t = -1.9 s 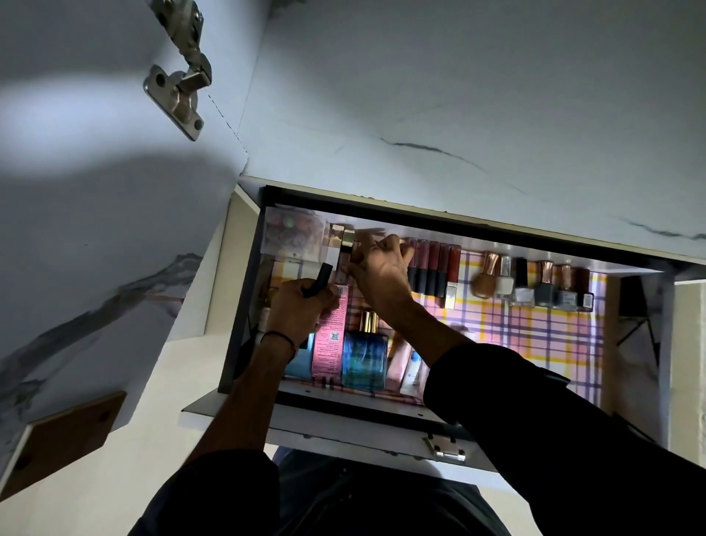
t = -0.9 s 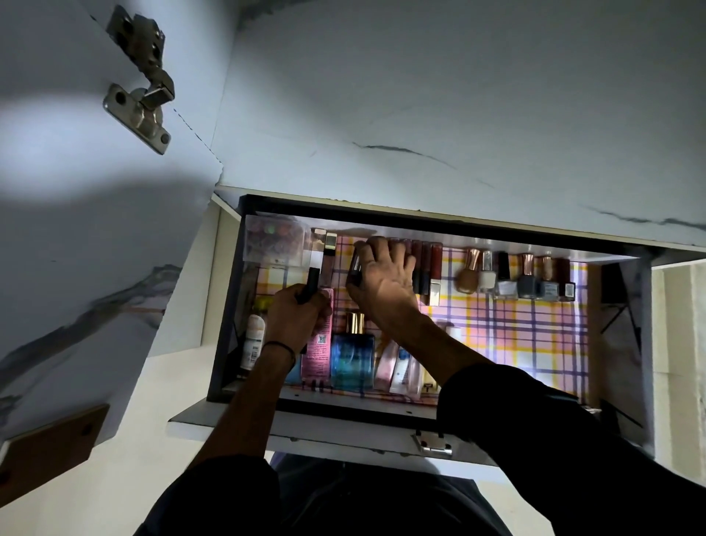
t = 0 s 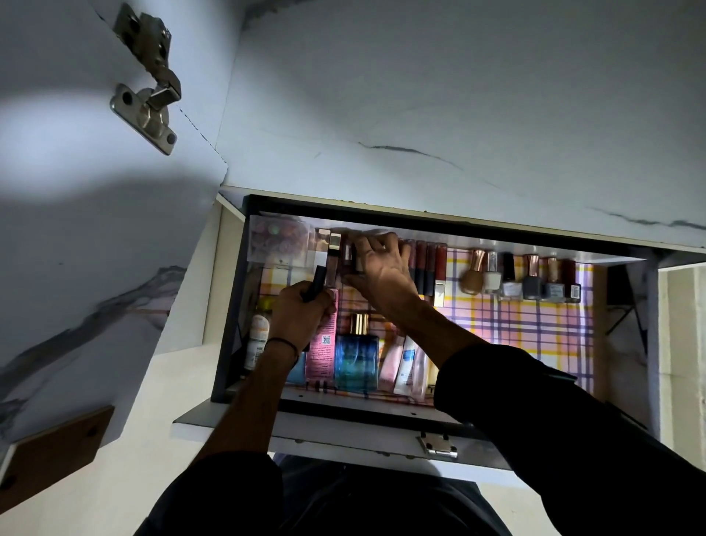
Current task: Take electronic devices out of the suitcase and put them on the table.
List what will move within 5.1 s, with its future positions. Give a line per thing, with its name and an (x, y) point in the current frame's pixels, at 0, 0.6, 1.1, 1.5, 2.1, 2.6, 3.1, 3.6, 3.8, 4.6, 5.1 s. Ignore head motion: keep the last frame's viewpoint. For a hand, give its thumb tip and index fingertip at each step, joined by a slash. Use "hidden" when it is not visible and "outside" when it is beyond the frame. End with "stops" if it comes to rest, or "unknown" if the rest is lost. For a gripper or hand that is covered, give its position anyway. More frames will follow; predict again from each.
long black lipstick: (317, 282) (324, 322) (326, 320) (328, 319) (343, 289) (358, 268) (361, 258) (359, 258) (359, 258) (358, 251) (358, 251)
short black lipstick: hidden (327, 269) (355, 268) (360, 251) (378, 262) (378, 261) (378, 261) (378, 261) (378, 261) (370, 259) (369, 254)
left hand: (328, 291)/(330, 298) (343, 293)/(350, 285) (363, 290)/(351, 285) (355, 283)/(356, 271) (349, 280)/(356, 271) (363, 260)/(352, 246) (345, 263)/(353, 239) (363, 288)/(358, 244) (353, 284)/(356, 239) (363, 281)/(361, 242) (389, 292)/(400, 296)
right hand: (344, 272)/(349, 228) (361, 266)/(352, 236) (365, 264)/(365, 260) (360, 250)/(359, 261) (384, 263)/(381, 260) (366, 273)/(367, 266) (373, 250)/(372, 262) (390, 281)/(389, 278) (388, 285)/(384, 281) (396, 252)/(394, 255) (400, 256)/(410, 248)

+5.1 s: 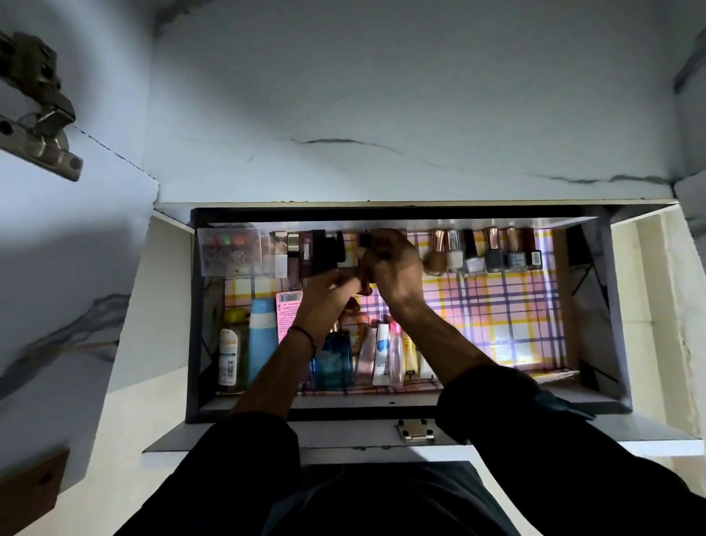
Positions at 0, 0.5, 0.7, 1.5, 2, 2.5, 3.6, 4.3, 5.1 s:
red lip gloss with black cap: (364, 271) (350, 256) (352, 264) (350, 250) stops
row of nail polish bottles: (483, 252) (483, 252) (483, 252) (483, 252) (483, 252) (483, 252) (481, 251) (463, 257) (471, 252)
left hand: (351, 286)/(362, 288) (349, 280)/(341, 270) (351, 266)/(350, 256) (345, 277)/(338, 261) (356, 277)/(344, 265) (357, 284)/(346, 265) (434, 278)/(455, 245) (441, 285)/(439, 246) (453, 273)/(443, 238)
right hand: (356, 249)/(366, 239) (403, 252)/(394, 258) (388, 260)/(384, 226) (380, 275)/(369, 266) (412, 277)/(408, 270) (401, 285)/(403, 238) (534, 265)/(532, 238) (515, 262)/(517, 235) (477, 275)/(505, 234)

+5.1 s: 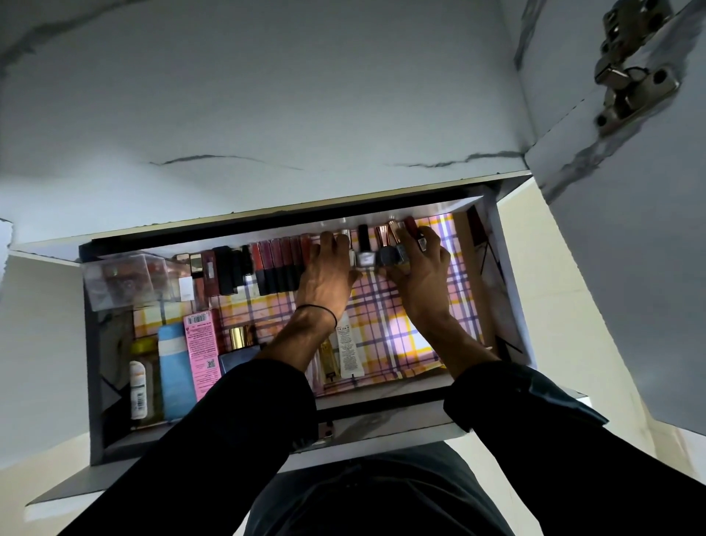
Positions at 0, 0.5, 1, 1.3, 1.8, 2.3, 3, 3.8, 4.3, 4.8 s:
white drawer with plaid liner: (301, 329) (301, 329) (301, 329) (301, 329) (301, 329) (301, 329) (299, 305) (290, 224) (290, 246) (290, 246)
left hand: (357, 270)/(343, 236) (341, 283)/(323, 266) (284, 376)/(285, 363) (262, 429)/(266, 417) (217, 512)/(224, 495) outside (230, 405)/(231, 394) (245, 252)/(236, 228) (251, 254)/(265, 258) outside
right hand: (383, 268)/(402, 224) (389, 276)/(412, 225) (362, 366)/(375, 336) (327, 425)/(340, 401) (377, 500)/(375, 456) outside (354, 380)/(388, 324) (288, 255)/(329, 225) (377, 271)/(394, 229) unknown

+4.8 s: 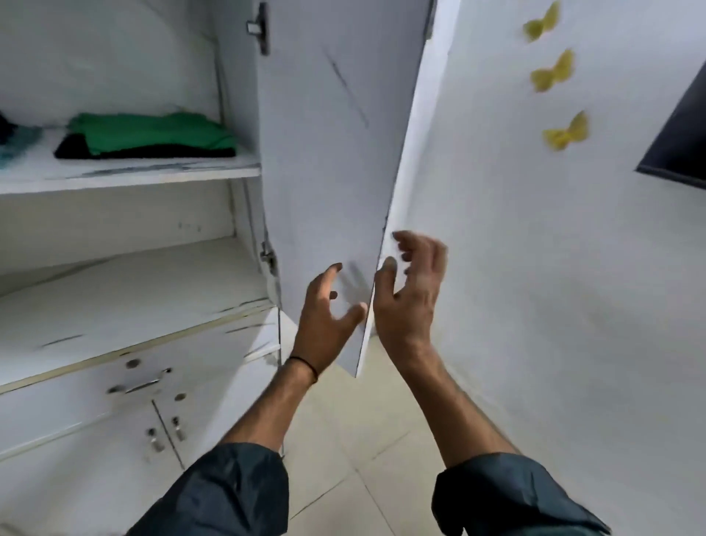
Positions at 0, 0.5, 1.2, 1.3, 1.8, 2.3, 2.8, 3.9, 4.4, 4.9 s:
right marble-patterned cabinet door: (336, 155) (310, 111) (156, 113) (154, 107) (144, 102) (106, 202) (106, 202) (106, 202) (139, 108) (128, 101)
left hand: (363, 303)/(342, 266) (323, 297)/(305, 265) (96, 261)/(95, 267) (94, 250)/(91, 255) (91, 247)/(91, 257) outside unknown
right hand: (394, 259)/(398, 236) (325, 235)/(321, 201) (87, 149)/(81, 165) (82, 143)/(77, 158) (72, 147)/(72, 147) outside unknown

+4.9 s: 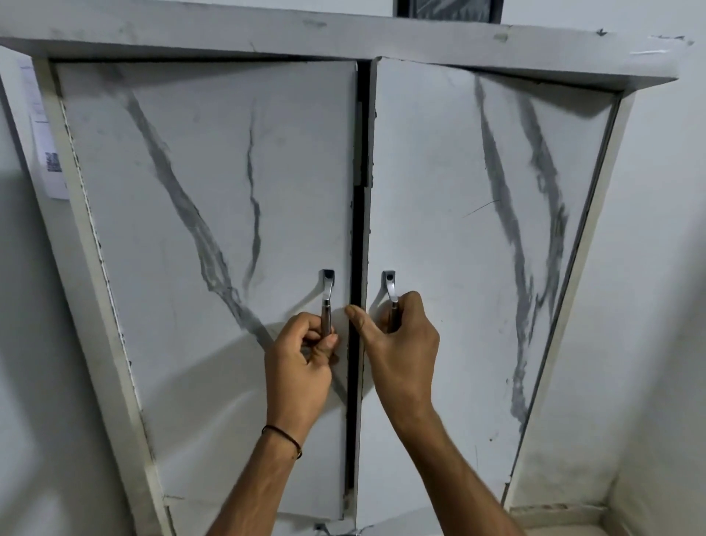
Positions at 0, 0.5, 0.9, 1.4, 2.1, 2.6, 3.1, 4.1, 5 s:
right marble-patterned cabinet door: (469, 293) (463, 286) (473, 281) (433, 347) hidden hidden hidden hidden hidden
left marble-patterned cabinet door: (232, 287) (232, 284) (232, 282) (223, 351) hidden hidden hidden hidden hidden
left hand: (332, 337)/(332, 334) (339, 316)/(334, 318) (341, 317)/(336, 311) outside unknown
right hand: (350, 306)/(386, 323) (354, 286)/(369, 300) (358, 293)/(371, 300) outside unknown

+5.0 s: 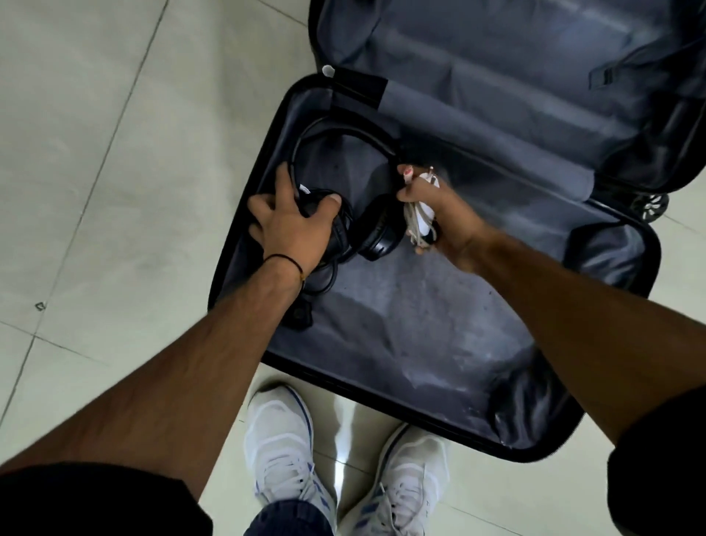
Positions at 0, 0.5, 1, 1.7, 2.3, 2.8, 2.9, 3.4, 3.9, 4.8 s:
black headphones: (347, 193) (372, 238) hidden hidden hidden hidden hidden hidden hidden hidden
white charger with cable: (421, 210) (440, 291) hidden hidden hidden hidden hidden hidden hidden hidden
left hand: (332, 192)/(281, 160) (325, 203)/(325, 195) unknown
right hand: (400, 196)/(392, 179) (420, 279)/(403, 258) unknown

